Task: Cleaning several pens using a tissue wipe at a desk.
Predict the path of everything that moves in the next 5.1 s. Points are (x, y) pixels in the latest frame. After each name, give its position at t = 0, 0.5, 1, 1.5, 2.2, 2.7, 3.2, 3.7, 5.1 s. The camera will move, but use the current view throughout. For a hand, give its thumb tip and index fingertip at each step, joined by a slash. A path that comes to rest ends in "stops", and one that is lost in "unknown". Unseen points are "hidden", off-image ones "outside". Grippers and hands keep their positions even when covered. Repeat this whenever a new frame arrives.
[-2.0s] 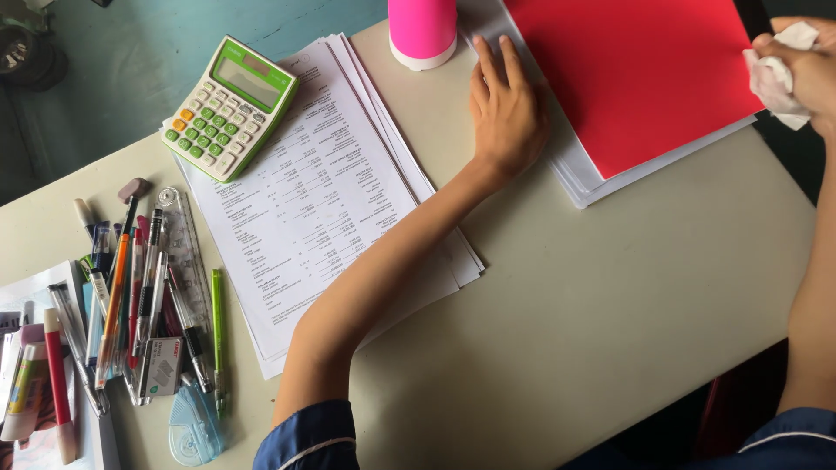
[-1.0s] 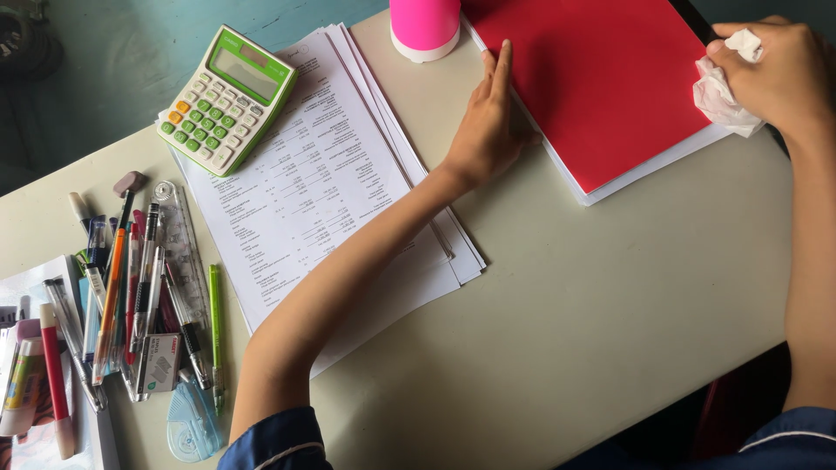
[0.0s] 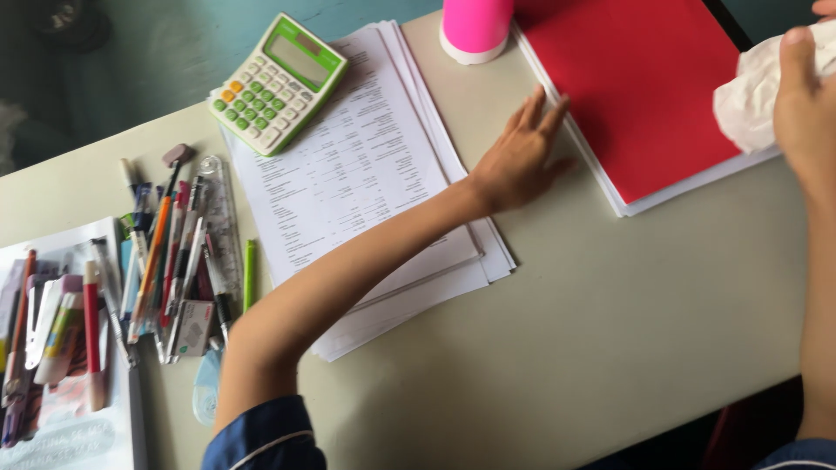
white tissue wipe: (758, 94) (508, 214) (427, 178) (482, 188) (438, 252) (445, 261) (406, 217) (345, 100) (311, 162)
green pen: (248, 287) (248, 287) (260, 344) (216, 245) hidden hidden (275, 152) (256, 169) (159, 158)
green and white calculator: (277, 85) (277, 85) (277, 85) (277, 85) (266, 110) (318, 138) (266, 162) stops
left hand: (571, 165)/(563, 96) (310, 217)/(309, 205) (283, 291)/(253, 278) (238, 270)/(225, 266) (315, 144)/(285, 135) (374, 164)/(289, 124) (282, 123)/(310, 138) (260, 140)/(278, 135) (200, 143)/(202, 139)
right hand: (795, 69)/(805, 39) (525, 187)/(512, 168) (452, 138)/(427, 129) (487, 132)/(480, 151) (400, 227)/(413, 194) (406, 238)/(400, 202) (406, 187)/(394, 162) (363, 69)/(371, 58) (328, 162)/(315, 133)

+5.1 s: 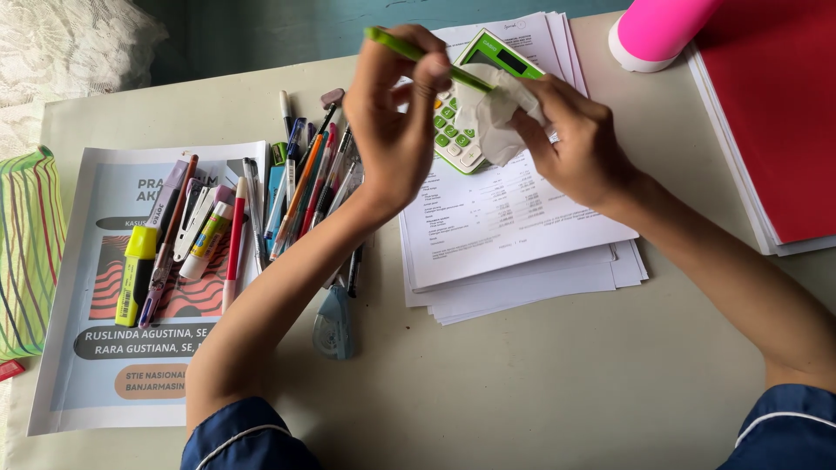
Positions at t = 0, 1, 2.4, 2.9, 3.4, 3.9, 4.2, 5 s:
white tissue wipe: (496, 112) (563, 41) (491, 133) (469, 124) (498, 124) (537, 80) (554, 50) (476, 41)
green pen: (441, 65) (483, 79) (413, 26) (402, 27) (481, 43) (497, 60) (502, 77) (469, 101)
left hand: (450, 63)/(439, 61) (470, 89)/(463, 79) (462, 77)/(429, 69) (455, 53)/(416, 57) (494, 126)/(468, 87) (483, 95)/(476, 108) (483, 113)/(472, 120) (525, 175)/(445, 105)
right hand: (512, 115)/(515, 83) (581, 47)/(580, 22) (506, 160)/(485, 125) (492, 144)/(480, 134) (553, 75)/(502, 74) (562, 70)/(551, 56) (643, 17)/(573, 8) outside

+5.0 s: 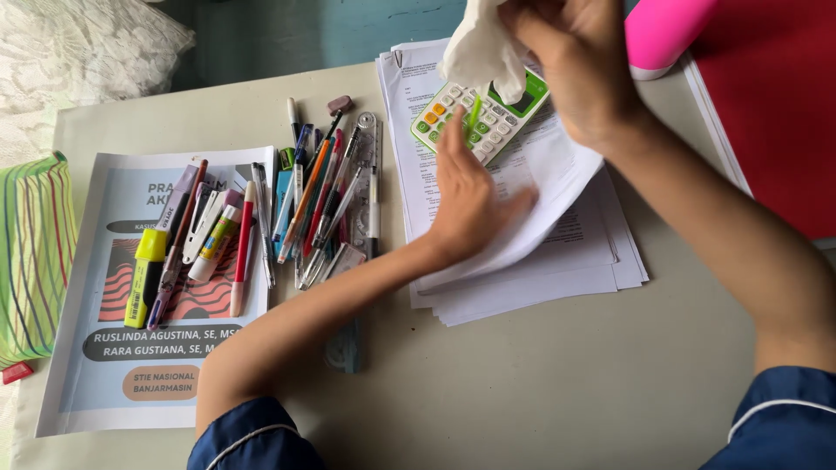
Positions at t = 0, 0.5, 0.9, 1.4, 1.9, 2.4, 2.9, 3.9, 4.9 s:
white tissue wipe: (483, 50) (521, 52) (506, 88) (491, 112) (460, 138) (504, 95) (510, 93) (466, 136) (495, 73)
green pen: (475, 107) (497, 108) (474, 143) (466, 151) (480, 119) (470, 150) (473, 146) (464, 129) (473, 128)
left hand: (529, 181)/(452, 112) (494, 146)/(481, 127) (459, 173)/(458, 181) (455, 172)/(456, 178) (450, 174)/(448, 185) (463, 178)/(454, 172) (465, 176)/(458, 176) (421, 148)/(449, 175) (455, 165)/(452, 186)
right hand: (510, 10)/(505, 7) (547, 34)/(533, 30) (531, 80)/(521, 67) (510, 109)/(504, 95) (490, 122)/(484, 114) (533, 80)/(529, 77) (529, 92)/(521, 88) (481, 121)/(483, 98) (499, 101)/(482, 90)

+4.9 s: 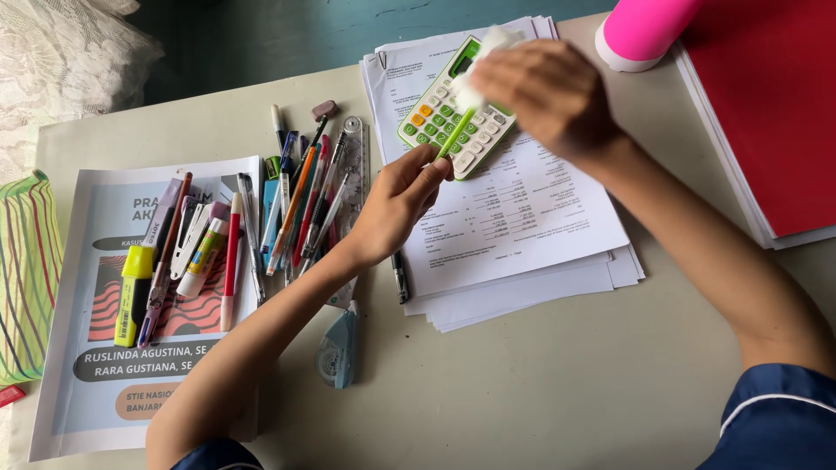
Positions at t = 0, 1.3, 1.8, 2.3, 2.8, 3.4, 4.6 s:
white tissue wipe: (481, 68) (451, 127) (480, 101) (493, 75) (492, 82) (449, 125) (447, 127)
green pen: (462, 125) (459, 101) (459, 129) (465, 120) (492, 82) (479, 67) (469, 69)
left hand: (446, 163)/(444, 185) (444, 171)/(442, 167) (452, 172)/(442, 180) (452, 172)/(445, 181) (445, 168)/(445, 173) (445, 169)/(439, 178) (452, 174)/(442, 186)
right hand: (487, 96)/(469, 86) (462, 135)/(457, 122) (472, 113)/(473, 100) (480, 100)/(480, 86) (480, 103)/(483, 97) (448, 145)/(451, 132) (454, 139)/(454, 125)

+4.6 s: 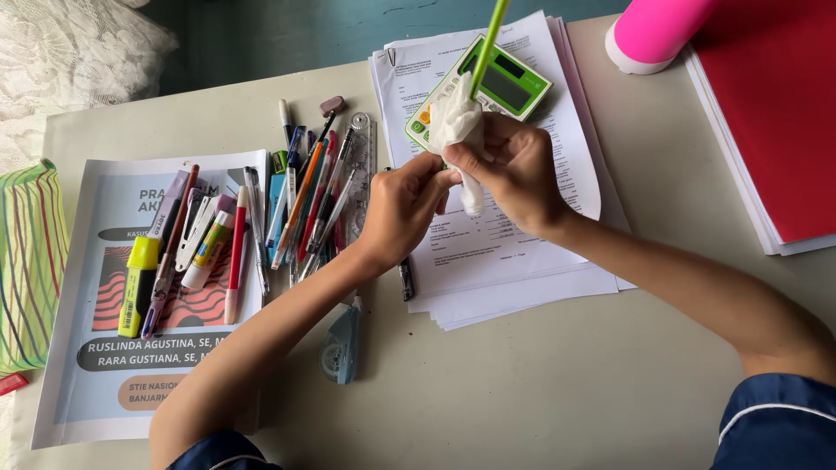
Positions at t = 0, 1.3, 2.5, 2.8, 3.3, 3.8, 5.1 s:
white tissue wipe: (456, 128) (459, 132) (481, 112) (515, 74) (520, 75) (502, 91) (528, 72)
green pen: (479, 70) (490, 75) (517, 75) (508, 83) (513, 80) stops
right hand: (463, 141)/(463, 126) (459, 148)/(460, 128) (479, 126)/(479, 112) (493, 100)/(493, 90) (501, 98)/(501, 91) (491, 112)/(491, 102) (505, 95)/(504, 84)

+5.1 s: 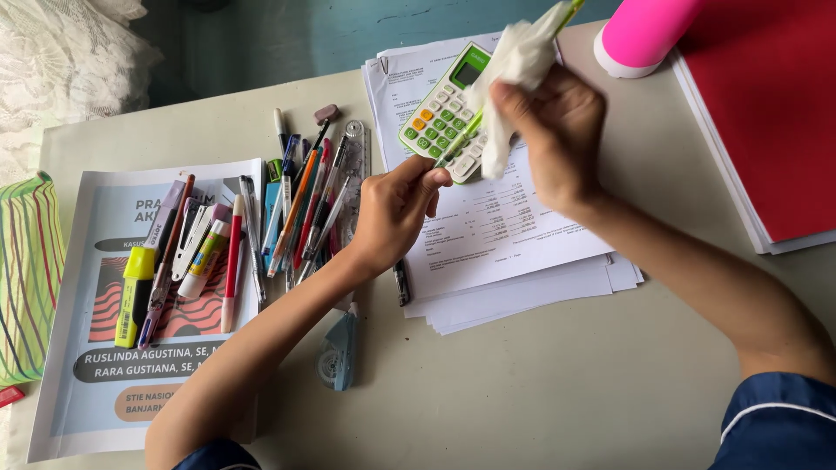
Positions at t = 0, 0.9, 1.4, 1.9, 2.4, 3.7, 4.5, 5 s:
white tissue wipe: (517, 76) (510, 75) (516, 71) (450, 150) (508, 69) (521, 55) (520, 63) (507, 73)
green pen: (507, 85) (502, 85) (502, 88) (458, 176) (488, 139) (479, 120) (473, 123) (467, 131)
left hand: (445, 173)/(445, 180) (446, 174)/(444, 183) (441, 170)/(440, 180) (436, 168)/(468, 207) (466, 197)/(483, 200) (442, 175)/(456, 192) (445, 176)/(451, 159) (448, 179)/(453, 167)
right hand: (496, 98)/(494, 88) (489, 100)/(489, 92) (501, 92)/(496, 88) (455, 172)/(447, 156) (518, 77)/(503, 65) (501, 79)/(499, 71) (504, 81)/(500, 83) (498, 92)/(497, 98)

